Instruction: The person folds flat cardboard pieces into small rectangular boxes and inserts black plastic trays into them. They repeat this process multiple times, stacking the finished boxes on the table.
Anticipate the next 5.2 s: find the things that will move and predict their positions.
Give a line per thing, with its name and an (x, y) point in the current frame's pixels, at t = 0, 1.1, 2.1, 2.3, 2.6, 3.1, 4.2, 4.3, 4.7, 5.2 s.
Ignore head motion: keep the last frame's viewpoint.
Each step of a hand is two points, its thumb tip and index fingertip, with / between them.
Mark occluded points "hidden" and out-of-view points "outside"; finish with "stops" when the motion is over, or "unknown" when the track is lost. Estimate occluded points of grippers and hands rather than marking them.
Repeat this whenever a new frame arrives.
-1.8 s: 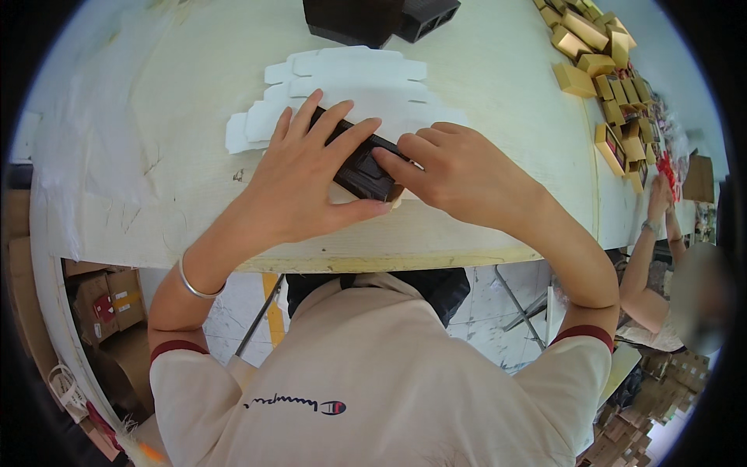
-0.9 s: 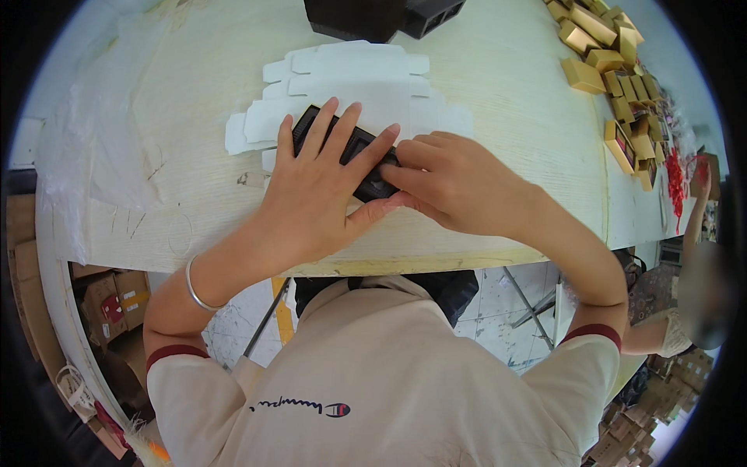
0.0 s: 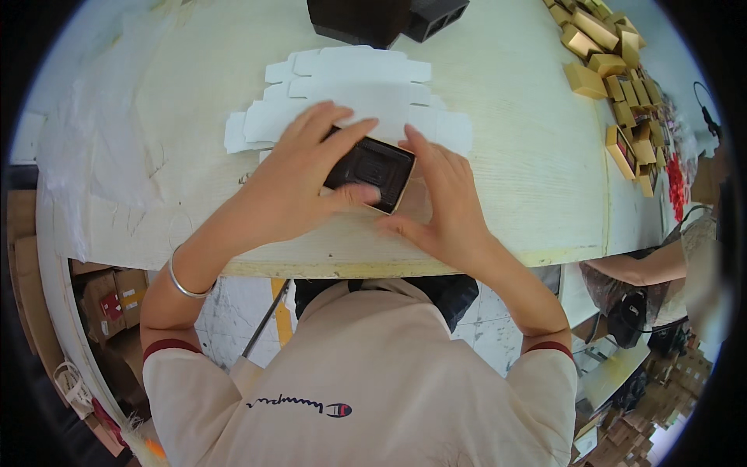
gold cardboard box with black tray: (364, 167) (516, 110) (536, 114) stops
gold and white folding cardboard box: (379, 126) (348, 139) (342, 138) (339, 135) (341, 118) (323, 88) (335, 133) (335, 131) (339, 119) (332, 150)
left hand: (356, 194)/(365, 124) (336, 202)/(332, 109) (336, 176)/(335, 155) (336, 177)/(330, 161) (330, 143)/(328, 136) (328, 143)/(334, 125) (325, 185)/(333, 166) (322, 180)/(334, 162) (317, 135)/(318, 116) (299, 124)/(309, 105)
right hand: (383, 221)/(405, 129) (534, 142)/(551, 110) (395, 163)/(387, 149) (389, 161)/(385, 154) (386, 136)/(381, 134) (346, 199)/(334, 176) (384, 169)/(379, 156) (387, 166)/(382, 158) (376, 128)/(371, 126) (367, 189)/(355, 175)

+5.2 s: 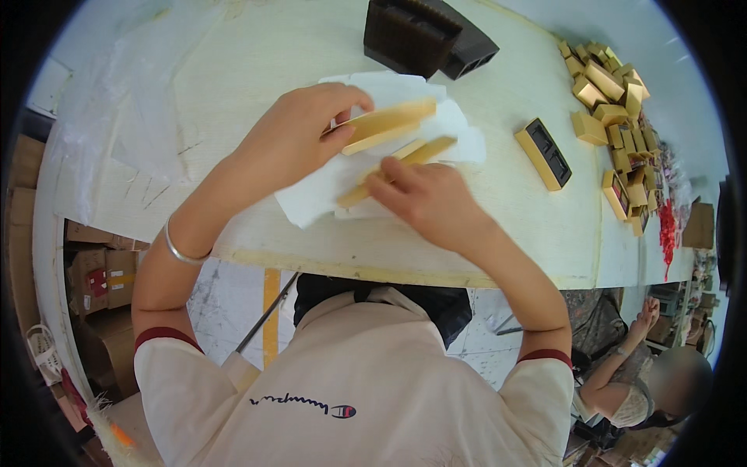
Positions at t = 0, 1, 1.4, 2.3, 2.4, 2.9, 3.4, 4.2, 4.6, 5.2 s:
gold and white folding cardboard box: (379, 158) (383, 160) (382, 158) (383, 153) (383, 153) (396, 144) (401, 149) (381, 141) (373, 148) (369, 138)
left hand: (348, 131)/(360, 116) (383, 214)/(380, 190) (381, 214)/(368, 206) (382, 209)/(379, 198) (378, 210)/(375, 201) (368, 206)/(389, 168) (375, 222)/(382, 189) (387, 194)/(385, 184) (379, 201)/(375, 191) (385, 183)/(373, 144)
right hand: (396, 200)/(389, 185) (397, 219)/(392, 190) (405, 258)/(389, 229) (395, 211)/(393, 204) (395, 214)/(393, 203) (418, 197)/(414, 181) (449, 194)/(415, 175) (400, 201)/(406, 184) (407, 228)/(396, 205) (395, 187)/(388, 167)

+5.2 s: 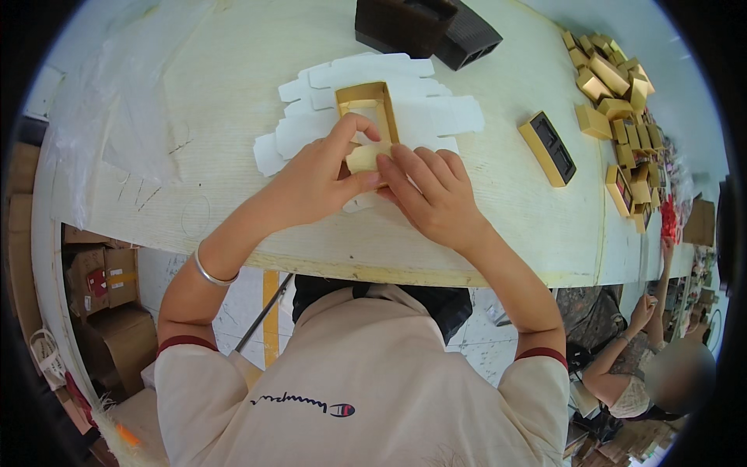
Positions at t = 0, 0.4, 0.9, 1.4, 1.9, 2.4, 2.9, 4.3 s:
gold and white folding cardboard box: (366, 134) (371, 134) (368, 146) (380, 151) (379, 160) (401, 170) (394, 176) (548, 154)
black plastic tray: hidden hidden (401, 5) (440, 89) (448, 151) (402, 158) (397, 161) (554, 150)
left hand: (383, 181)/(371, 140) (366, 203)/(357, 190) (366, 217)/(345, 152) (341, 186)/(345, 127) (344, 186)/(373, 123) (351, 190)/(381, 129) (365, 198)/(386, 126) unknown
right hand: (394, 185)/(386, 165) (385, 195)/(381, 183) (429, 30)/(438, 27) (498, 71)/(493, 88) (483, 101)/(481, 120) (445, 142)/(444, 108) (450, 195)/(428, 154) (556, 187)/(569, 162)

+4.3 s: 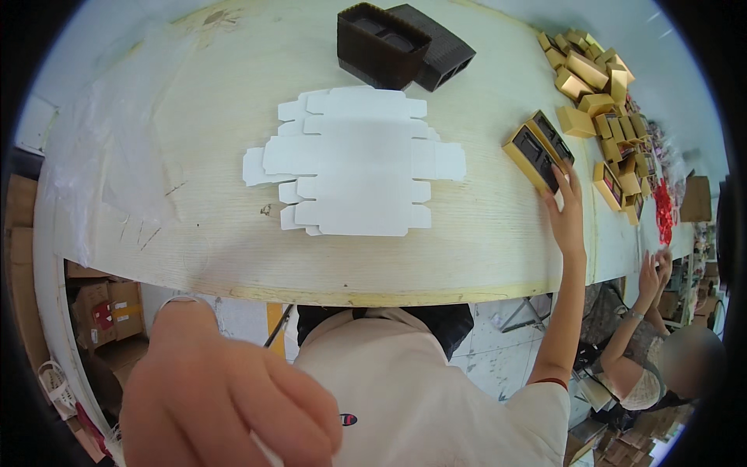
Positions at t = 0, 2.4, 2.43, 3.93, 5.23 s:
gold and white folding cardboard box: (360, 161) (336, 119) (325, 118) (341, 164) (371, 184)
right hand: (542, 193)/(552, 167) (392, 166)/(394, 159) (379, 185)/(379, 170) (379, 174)/(375, 176) (372, 232)/(382, 221)

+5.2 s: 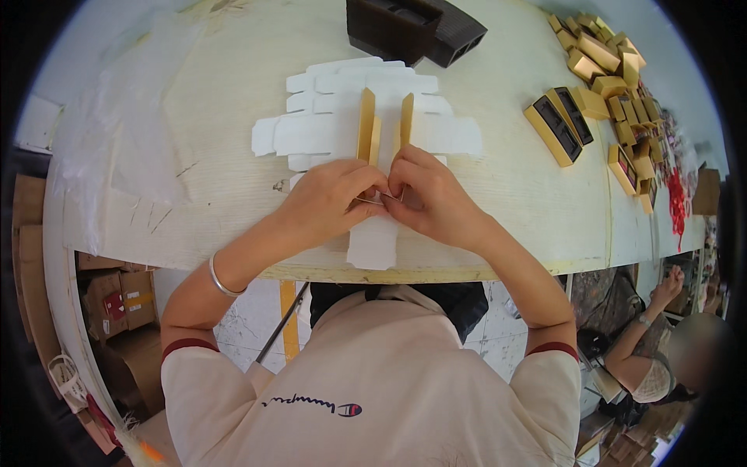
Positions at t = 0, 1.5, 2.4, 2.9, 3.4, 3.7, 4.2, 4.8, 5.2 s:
gold and white folding cardboard box: (385, 149) (390, 149) (374, 167) (364, 155) (363, 150) (360, 150) (362, 145) (387, 154) (405, 166)
black plastic tray: (394, 12) (394, 12) (394, 12) (394, 12) (394, 12) (394, 12) (394, 12) (394, 12) outside
left hand: (380, 214)/(382, 186) (366, 201)/(361, 187) (343, 229)/(348, 209) (370, 210)/(366, 204) (368, 197)/(364, 172) (371, 188)/(366, 159) (364, 200)/(358, 193) (352, 184)/(368, 122) (376, 201)/(372, 137)
right hand: (387, 206)/(397, 195) (412, 174)/(409, 167) (417, 208)/(408, 204) (415, 215)/(398, 189) (384, 199)/(388, 165) (389, 196)/(381, 166) (393, 195)/(384, 193) (448, 75)/(435, 54) (409, 24)/(420, 22)

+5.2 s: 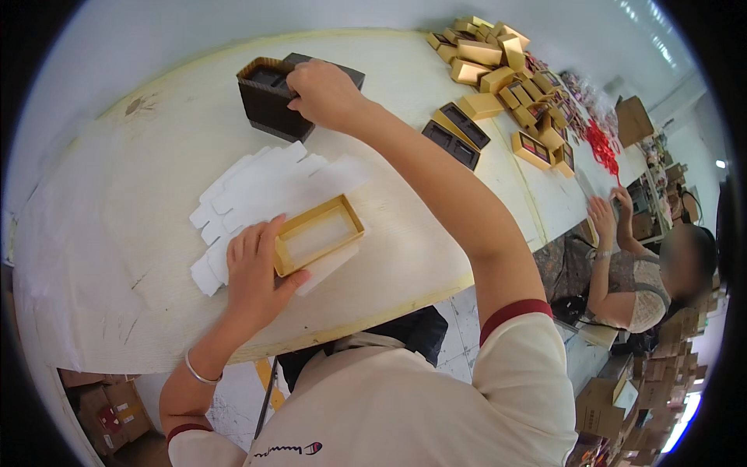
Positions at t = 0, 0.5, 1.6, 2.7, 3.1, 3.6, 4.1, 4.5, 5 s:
gold and white folding cardboard box: (317, 235) (300, 239) (316, 255) (308, 250) (300, 249) (287, 257) (289, 249) (295, 245) (296, 241)
black plastic tray: (275, 79) (348, 228) (315, 242) (307, 246) (299, 245) (286, 253) (290, 245) (295, 239) (295, 235)
left hand: (303, 272)/(281, 219) (292, 272)/(281, 218) (293, 274)/(296, 212) (314, 274)/(299, 208) (306, 279)/(305, 215) (294, 277)/(297, 213) (271, 273)/(260, 198) (263, 270)/(259, 207) (286, 263)/(269, 191)
right hand: (290, 102)/(300, 95) (382, 179)/(391, 200) (363, 268)/(333, 226) (357, 254)/(323, 241) (354, 254)/(331, 247) (332, 263)/(320, 267) (332, 300)/(315, 234) (318, 282)/(299, 225) (298, 256)/(280, 213)

